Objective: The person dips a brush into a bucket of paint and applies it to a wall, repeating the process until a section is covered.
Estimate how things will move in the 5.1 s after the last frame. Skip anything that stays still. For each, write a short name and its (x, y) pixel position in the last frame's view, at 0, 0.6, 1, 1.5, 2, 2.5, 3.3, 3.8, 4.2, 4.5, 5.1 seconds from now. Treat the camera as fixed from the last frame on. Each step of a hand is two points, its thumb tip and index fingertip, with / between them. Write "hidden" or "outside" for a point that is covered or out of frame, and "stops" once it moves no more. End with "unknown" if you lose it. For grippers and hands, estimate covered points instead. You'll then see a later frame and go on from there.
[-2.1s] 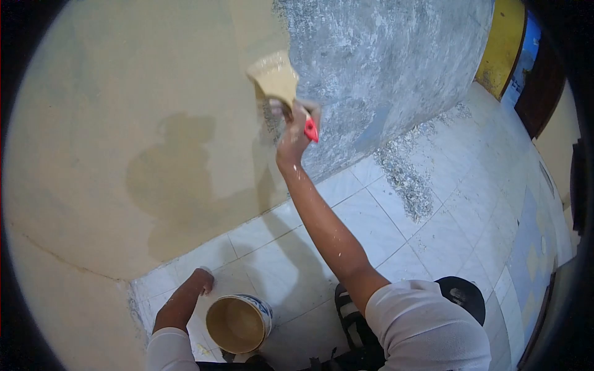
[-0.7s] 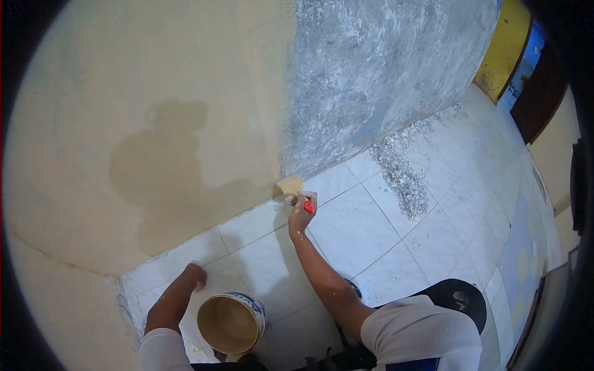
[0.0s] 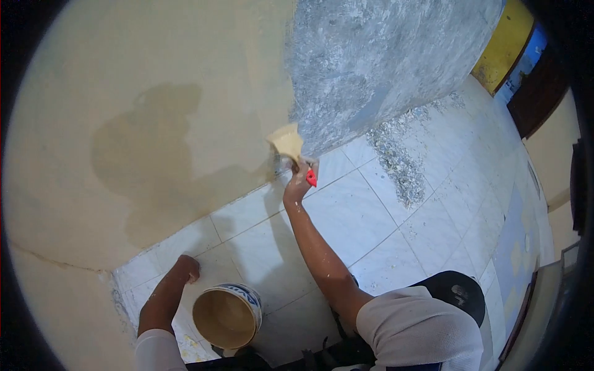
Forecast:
paintbrush with red handle tip: (294, 154) (295, 187) (293, 183) (289, 173) (297, 142) (300, 129) (293, 155) (359, 32) (298, 111) (295, 187) (308, 7)
right hand: (302, 160)/(302, 160) (299, 188)/(299, 191) (298, 182)/(298, 186) (292, 169)/(292, 173) (302, 137)/(301, 138) (314, 137)/(313, 134) (297, 150)/(294, 152) (359, 10)/(348, 2) (309, 122)/(306, 122) (300, 185)/(298, 188) (324, 3)/(315, 1)

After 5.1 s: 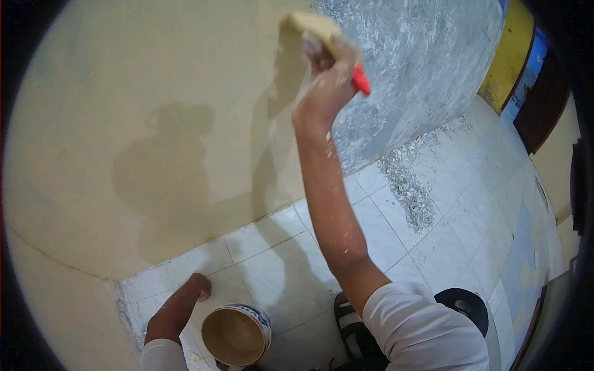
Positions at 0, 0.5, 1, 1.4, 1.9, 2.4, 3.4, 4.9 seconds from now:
paintbrush with red handle tip: (329, 45) (307, 158) (306, 159) outside hidden outside (269, 82) (304, 71)
right hand: (343, 41)/(335, 39) (313, 167)/(307, 166) (311, 160)/(306, 161) outside unknown

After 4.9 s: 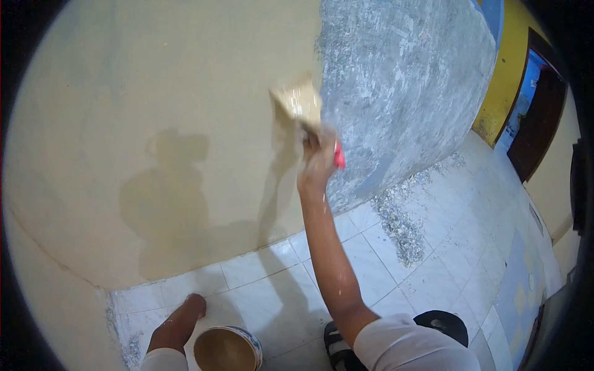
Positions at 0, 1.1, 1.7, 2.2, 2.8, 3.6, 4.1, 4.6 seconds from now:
paintbrush with red handle tip: (309, 120) (299, 53) (293, 234) (300, 208) (310, 171) (304, 240) (313, 195) (377, 94)
right hand: (323, 131)/(319, 124) (308, 56)/(300, 50) (296, 235)/(294, 234) (304, 206)/(301, 204) (321, 176)/(318, 169) (308, 238)/(305, 236) (316, 192)/(312, 190) (362, 70)/(356, 60)

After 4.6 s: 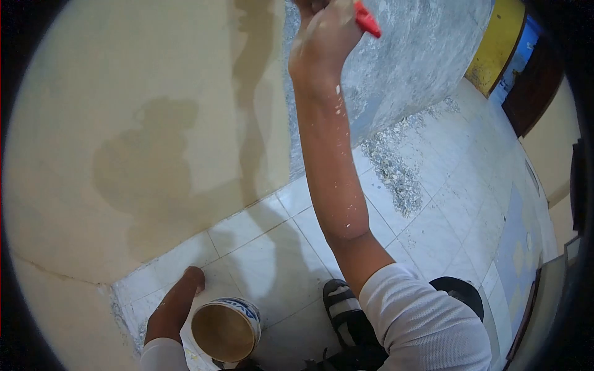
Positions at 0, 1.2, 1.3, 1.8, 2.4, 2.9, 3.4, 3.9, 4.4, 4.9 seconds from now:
paintbrush with red handle tip: (353, 8) (297, 37) outside hidden (306, 17) outside outside (279, 182) hidden (264, 190)
right hand: outside (306, 35)/(296, 32) outside unknown

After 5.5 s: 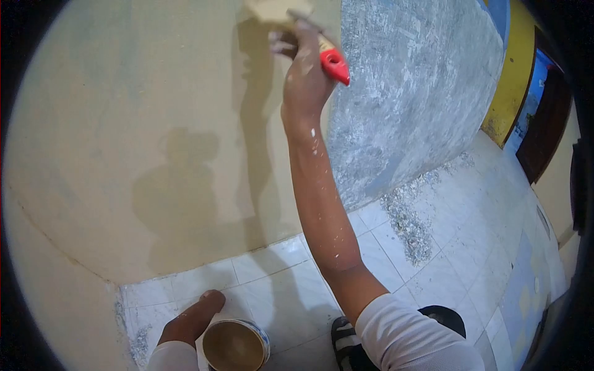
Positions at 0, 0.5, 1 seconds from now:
paintbrush with red handle tip: (299, 28) (293, 247) (269, 239)
left hand: (213, 310)/(212, 307) (216, 310)/(216, 307) (229, 289)/(229, 287)
right hand: (302, 30)/(291, 25) (295, 245)/(291, 247) (280, 232)/(273, 238)

